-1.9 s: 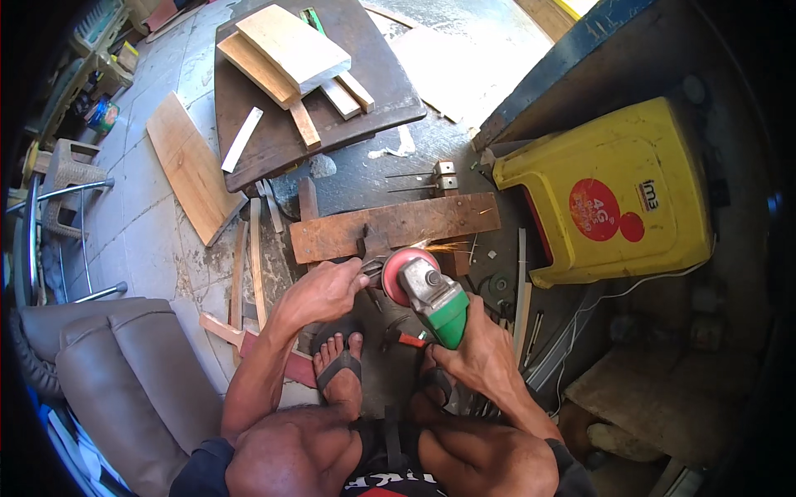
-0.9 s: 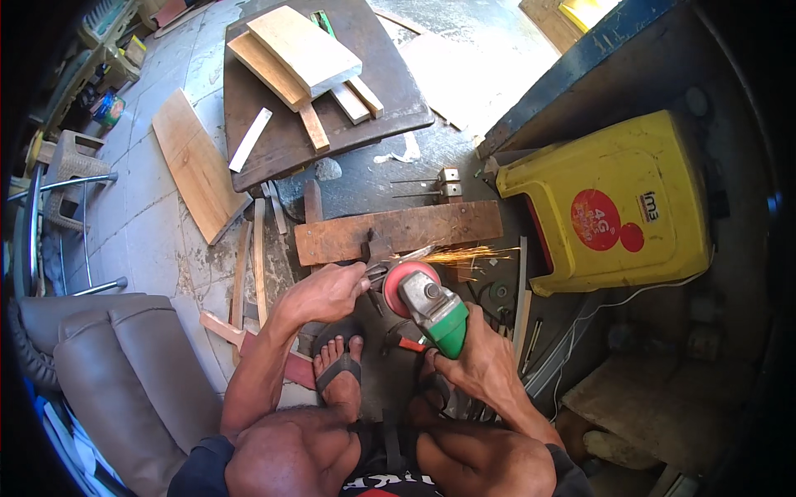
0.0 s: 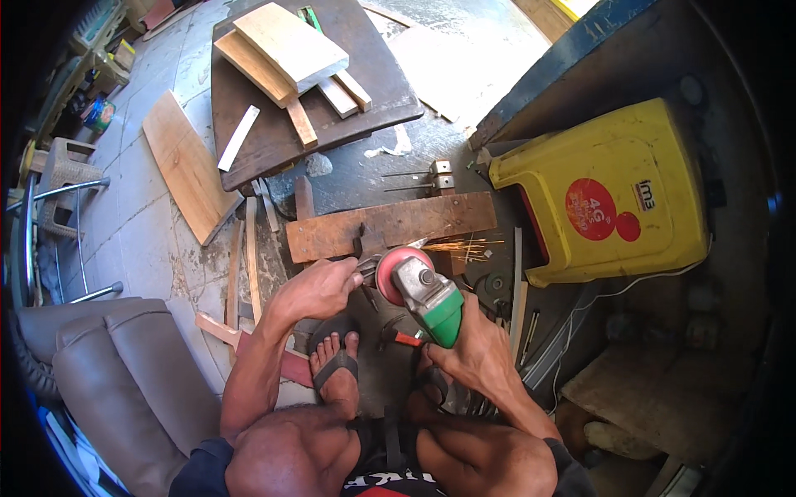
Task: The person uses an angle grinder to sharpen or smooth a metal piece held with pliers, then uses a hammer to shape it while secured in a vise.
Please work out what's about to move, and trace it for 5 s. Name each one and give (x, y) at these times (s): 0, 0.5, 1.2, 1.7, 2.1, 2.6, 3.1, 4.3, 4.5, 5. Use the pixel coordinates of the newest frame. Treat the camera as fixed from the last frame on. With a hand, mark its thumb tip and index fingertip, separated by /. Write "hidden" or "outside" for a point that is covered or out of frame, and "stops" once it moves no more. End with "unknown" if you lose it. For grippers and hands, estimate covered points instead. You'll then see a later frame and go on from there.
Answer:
green angle grinder with red disc: (429, 293) (436, 297) (443, 300) (437, 281) (436, 279) (455, 271) (458, 263) (446, 272) (455, 268) (438, 270)
right hand: (440, 347)/(463, 298) (445, 348)/(467, 302) (446, 347)/(469, 302) (444, 332)/(473, 280) (444, 333)/(468, 280) (454, 322)/(485, 273) (457, 316)/(489, 267) (450, 325)/(478, 275) (456, 319)/(487, 270) (441, 325)/(470, 271)

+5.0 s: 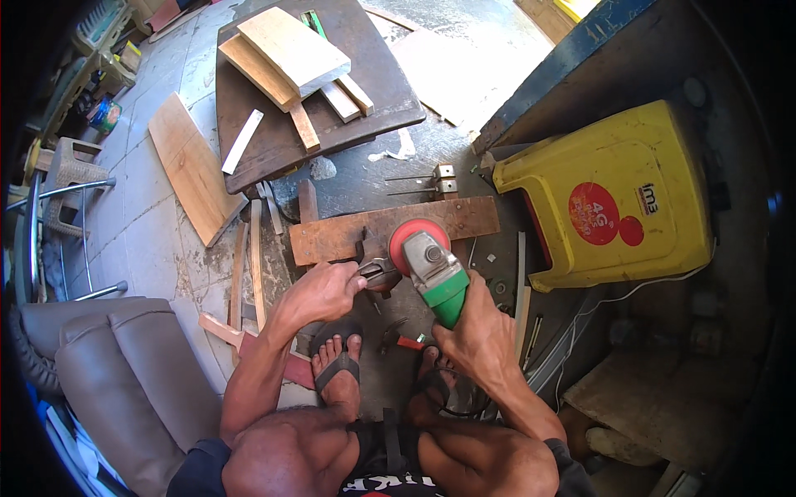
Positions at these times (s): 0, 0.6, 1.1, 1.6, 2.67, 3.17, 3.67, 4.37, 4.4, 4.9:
green angle grinder with red disc: (438, 272) (441, 269) (458, 261) (477, 251) (440, 273) (443, 267) (446, 265) (429, 269) (424, 271) (442, 271)
right hand: (441, 327)/(470, 273) (445, 326)/(472, 274) (455, 313)/(489, 267) (467, 303)/(503, 261) (440, 327)/(474, 279) (443, 321)/(475, 277) (445, 318)/(478, 279) (434, 322)/(465, 280) (432, 323)/(463, 282) (445, 324)/(480, 279)

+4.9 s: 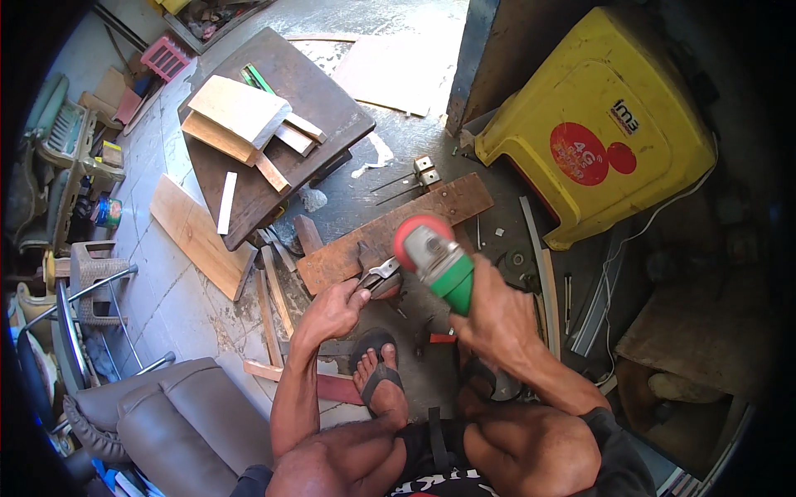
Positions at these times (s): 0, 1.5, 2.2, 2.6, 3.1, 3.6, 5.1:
green angle grinder with red disc: (440, 262) (449, 266) (470, 240) (447, 266) (443, 270) (437, 274) (441, 281)
left hand: (366, 292)/(357, 299) (368, 292)/(360, 298) (371, 291)/(364, 297) (370, 291)/(364, 297) (367, 292)/(360, 298) (363, 294)/(356, 299) (379, 288)/(375, 318)
right hand: (459, 312)/(480, 259) (461, 316)/(484, 261) (473, 295)/(498, 244) (462, 316)/(482, 261) (461, 319)/(478, 264) (458, 321)/(476, 267) (459, 327)/(469, 271)

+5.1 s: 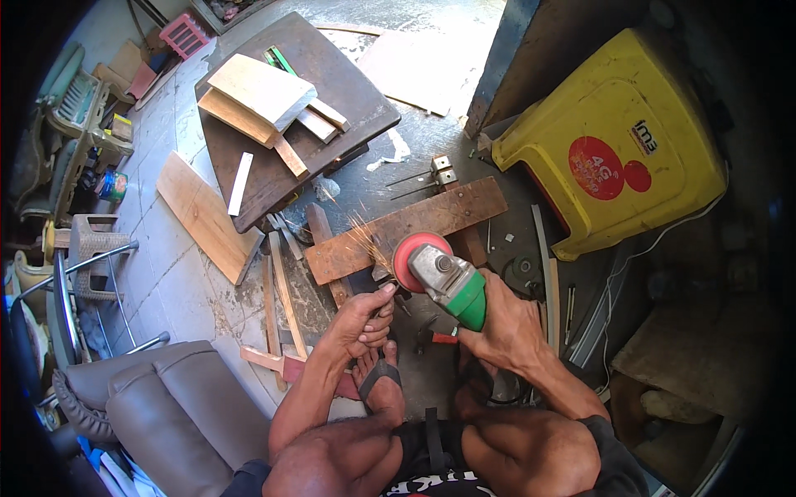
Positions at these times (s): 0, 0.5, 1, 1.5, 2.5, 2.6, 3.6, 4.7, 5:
green angle grinder with red disc: (451, 281) (450, 276) (450, 269) (445, 273) (470, 262) (475, 261) (480, 238) (454, 297) (464, 275)
left hand: (388, 283)/(381, 313) (385, 283)/(377, 313) (385, 282)/(379, 312) (385, 281)/(380, 311) (390, 289)/(388, 310) (392, 292)/(391, 310) (386, 296)/(405, 294) (381, 303)/(383, 314) (380, 304)/(394, 304)
right hand: (466, 328)/(480, 274) (467, 325)/(483, 266) (471, 322)/(482, 261) (468, 323)/(479, 262) (476, 315)/(496, 260) (481, 315)/(501, 260) (491, 294)/(506, 245) (478, 343)/(486, 281) (483, 325)/(492, 270)

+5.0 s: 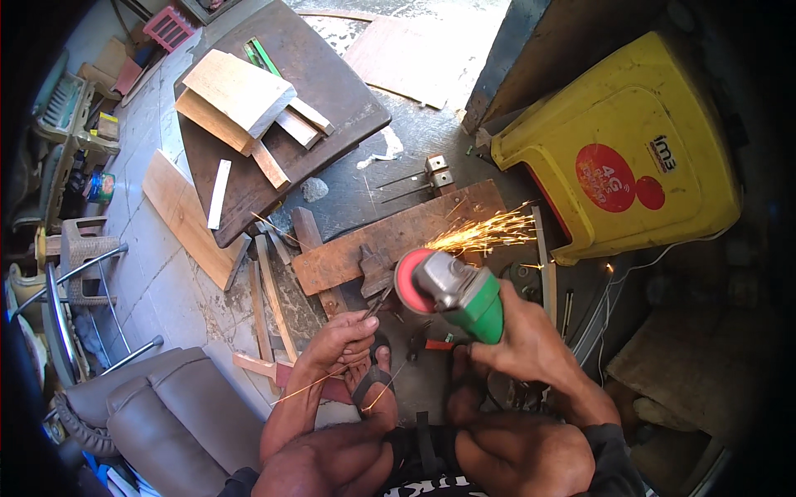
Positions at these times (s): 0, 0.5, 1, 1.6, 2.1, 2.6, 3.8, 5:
green angle grinder with red disc: (460, 291) (468, 274) (458, 282) (464, 266) (473, 252) (459, 245) (442, 266) (436, 248)
left hand: (372, 318)/(387, 316) (370, 310)/(359, 331) (373, 309)/(365, 328) (376, 309)/(365, 328) (362, 293)/(364, 329) (366, 296)/(370, 332) (369, 296)/(367, 330) (382, 303)/(364, 337)
right hand: (479, 346)/(491, 285) (480, 330)/(498, 268) (474, 336)/(491, 269) (481, 323)/(495, 256) (482, 307)/(502, 245) (471, 297)/(489, 238) (463, 319)/(477, 253) (473, 299)/(479, 228)

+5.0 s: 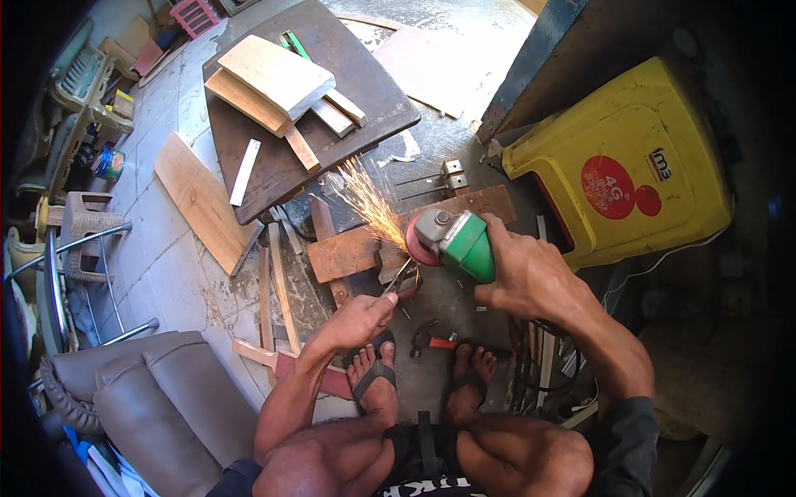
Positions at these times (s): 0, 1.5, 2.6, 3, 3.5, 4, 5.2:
green angle grinder with red disc: (453, 240) (465, 236) (450, 257) (473, 232) (475, 234) (461, 254) (450, 265)
metal pliers with pointed blade: (396, 280) (395, 280) (386, 289) (391, 283) (388, 283) (387, 287) (382, 287)
left hand: (394, 294)/(373, 326) (391, 295)/(376, 321) (387, 300)/(373, 316) (385, 301)/(375, 311) (381, 300)/(367, 315) stops
right hand: (485, 289)/(492, 225) (496, 283)/(505, 233) (486, 304)/(496, 252) (504, 280)/(509, 237) (503, 287)/(508, 235) (494, 304)/(502, 251) (482, 316)/(488, 240)

